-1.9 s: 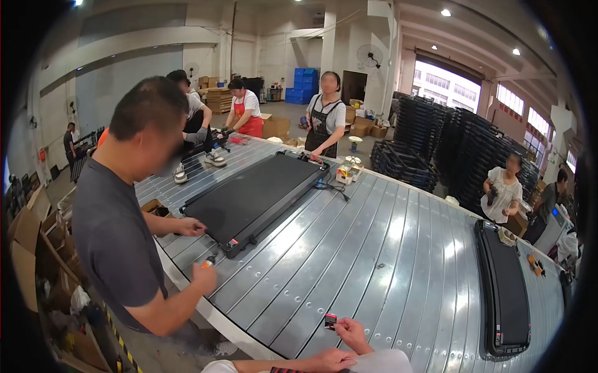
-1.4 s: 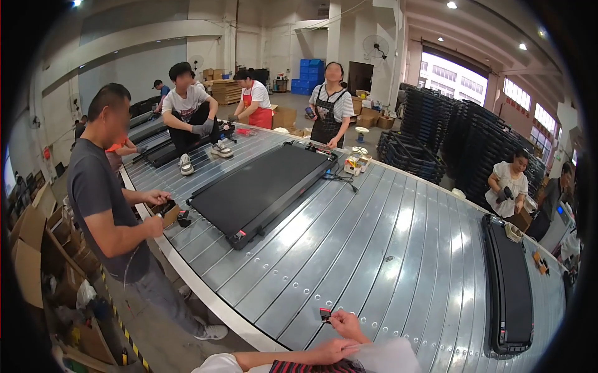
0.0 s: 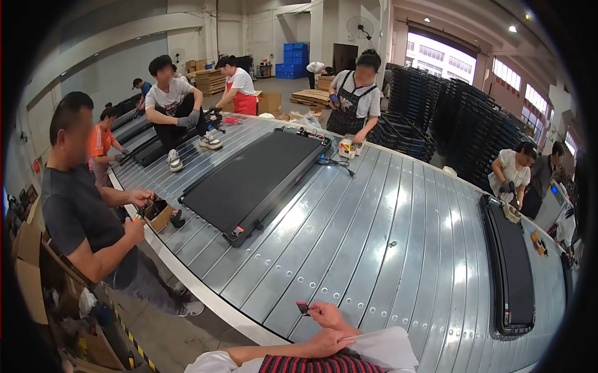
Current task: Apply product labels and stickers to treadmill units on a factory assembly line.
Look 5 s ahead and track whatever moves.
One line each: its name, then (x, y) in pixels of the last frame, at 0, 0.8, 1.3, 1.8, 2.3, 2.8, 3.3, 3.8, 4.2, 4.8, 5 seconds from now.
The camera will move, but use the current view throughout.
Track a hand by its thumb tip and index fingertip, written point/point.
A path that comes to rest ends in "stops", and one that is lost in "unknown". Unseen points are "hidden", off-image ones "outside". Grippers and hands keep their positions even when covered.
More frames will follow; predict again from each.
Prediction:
red and black warning sticker: (303, 308) (294, 319) (293, 305) (291, 290) (270, 285) (271, 277) (248, 264) (245, 238) (249, 226) (247, 221) (248, 221)
white sticker backing sheets: (385, 348) (362, 362) (362, 353) (345, 350) (342, 355) (345, 356) (317, 344) (216, 269) (211, 257) (226, 245) (226, 245)
left hand: (350, 343)/(353, 337) (337, 353)/(345, 352) (329, 337)/(337, 334) (319, 337)/(328, 336) (309, 339)/(317, 338) (307, 338)/(314, 341) (281, 333)/(288, 334) (205, 262)/(211, 261) (214, 249)/(216, 250) (227, 238)/(229, 238) (227, 238)/(229, 237)
right hand: (310, 313)/(310, 310) (313, 329)/(303, 325) unknown

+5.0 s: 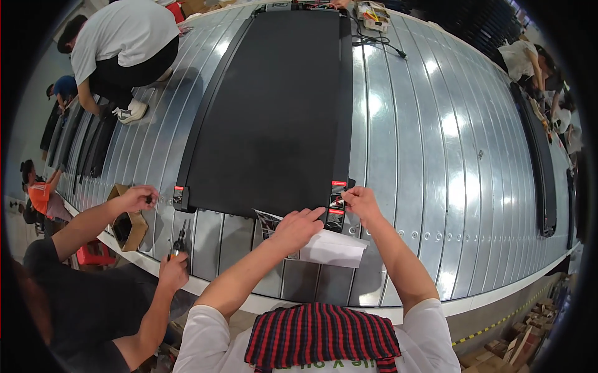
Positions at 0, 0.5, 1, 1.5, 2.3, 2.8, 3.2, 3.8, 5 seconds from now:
white sticker backing sheets: (318, 244) (317, 244) (319, 243) (322, 245) (314, 229) (274, 263) (297, 307) (353, 319) (326, 303)
left hand: (311, 231)/(313, 229) (310, 229)/(312, 228) (318, 223)/(319, 223) (321, 227)/(323, 224) (280, 252)/(281, 242) (253, 275)/(258, 261) (277, 309)/(279, 296) (343, 312)/(339, 308) (317, 310)/(314, 304)
right hand: (343, 193)/(343, 197) (344, 193)/(344, 198) (344, 193)/(344, 197) (339, 198)/(357, 191) (356, 203)/(365, 202) (308, 288)/(309, 267) (324, 325)/(339, 306) (385, 331)/(379, 320) (363, 295)/(357, 290)

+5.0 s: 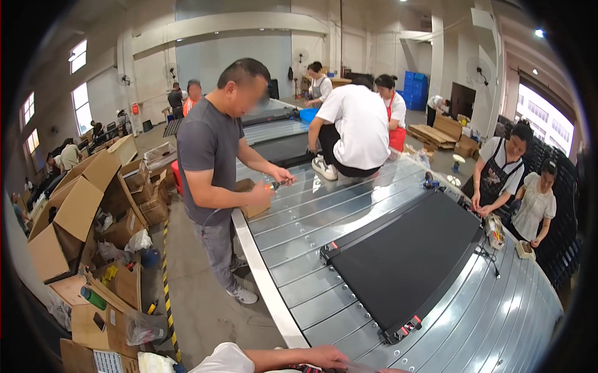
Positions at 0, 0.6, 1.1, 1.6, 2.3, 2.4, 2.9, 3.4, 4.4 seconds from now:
white sticker backing sheets: (355, 368) outside (351, 370) (354, 365) (350, 330) (349, 330) (345, 328) (345, 322) (335, 309)
left hand: (346, 368)/(344, 366) (344, 365)/(342, 364) (339, 364)/(335, 363) (329, 353)/(332, 351) (326, 328)/(329, 326) (325, 326)/(326, 326) (322, 325)/(324, 325) (319, 320)/(321, 317) (310, 308)/(311, 307)
right hand: outside outside/(379, 371) (372, 370)/(373, 366) (375, 371)/(377, 368) (349, 357)/(347, 353) (346, 356)/(344, 352) (342, 354)/(341, 351) (335, 348)/(335, 345) (329, 332)/(329, 334)

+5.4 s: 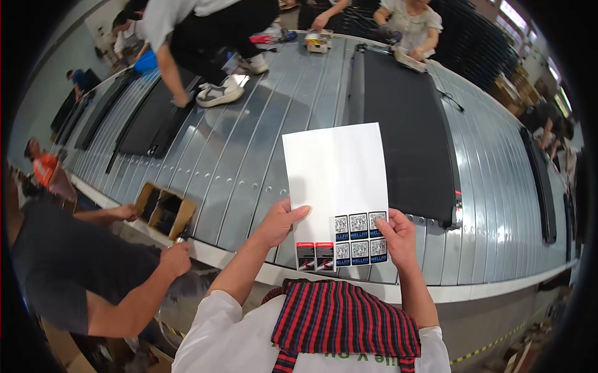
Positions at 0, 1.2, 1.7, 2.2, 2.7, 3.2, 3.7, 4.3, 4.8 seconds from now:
white sticker backing sheets: (337, 194) (298, 197) (285, 188) (283, 197) (319, 191) (360, 188) (354, 190) (350, 194) (344, 200)
blue and white QR code sticker: (377, 224) hidden hidden hidden (354, 209) (369, 197) hidden hidden hidden
left hand: (309, 209)/(314, 202) (294, 211)/(304, 206) (288, 206)/(297, 200) (284, 216)/(292, 209) (311, 217)/(312, 212) (353, 208)/(349, 203) (341, 213)/(342, 209) (337, 212)/(337, 209) (333, 218)/(327, 215)
right hand: (379, 221)/(377, 213) (318, 222)/(317, 216) (310, 216)/(307, 213) (307, 224)/(304, 224) (353, 224)/(348, 226) (376, 210)/(379, 208) (343, 209)/(345, 202) (334, 217)/(332, 210) (327, 220)/(324, 215)

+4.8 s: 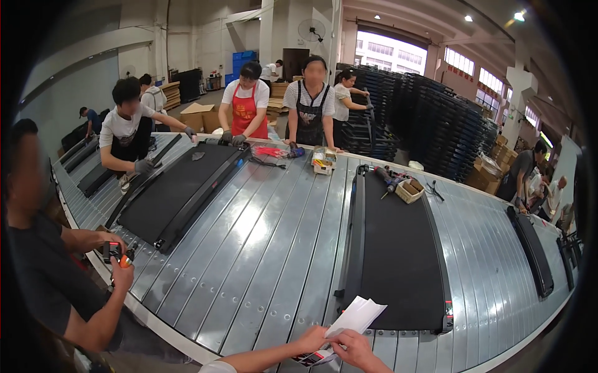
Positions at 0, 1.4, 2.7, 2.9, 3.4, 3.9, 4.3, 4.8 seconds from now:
white sticker backing sheets: (348, 326) (317, 348) (316, 331) (319, 330) stops
blue and white QR code sticker: hidden (362, 327) (354, 297) (349, 302) stops
left hand: (336, 340)/(330, 336) (306, 343)/(305, 340) (313, 323)/(315, 323) (317, 324)/(319, 323) (321, 323)/(323, 321) stops
right hand: (334, 344)/(332, 340) (372, 329)/(373, 329) (361, 300)/(361, 303) (353, 305)/(354, 308) stops

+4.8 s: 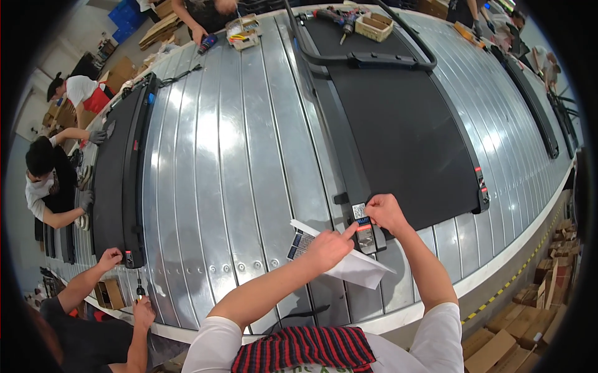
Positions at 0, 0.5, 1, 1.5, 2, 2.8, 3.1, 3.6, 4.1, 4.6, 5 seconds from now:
white sticker backing sheets: (344, 260) (340, 265) (256, 305) (272, 310) (280, 302) (302, 313) (320, 318) (308, 305) (291, 298) (296, 310) (284, 319)
left hand: (342, 250)/(341, 247) (342, 253)/(342, 250) (274, 307)/(272, 302) (237, 318)/(242, 312) (235, 311)/(239, 307) (263, 339)/(263, 331) (294, 348)/(293, 340) (264, 342)/(265, 332) (254, 328)/(254, 320) (250, 342)/(250, 331) (255, 347)/(257, 333)
right hand: (368, 211)/(369, 213) (362, 229)/(359, 219) (350, 229)/(359, 206) (300, 306)/(297, 290) (317, 307)/(321, 297) (314, 309)/(313, 297) (334, 315)/(334, 309) (325, 314)/(322, 304) (321, 295)/(321, 284) (319, 312)/(324, 301) (322, 330)/(315, 319)

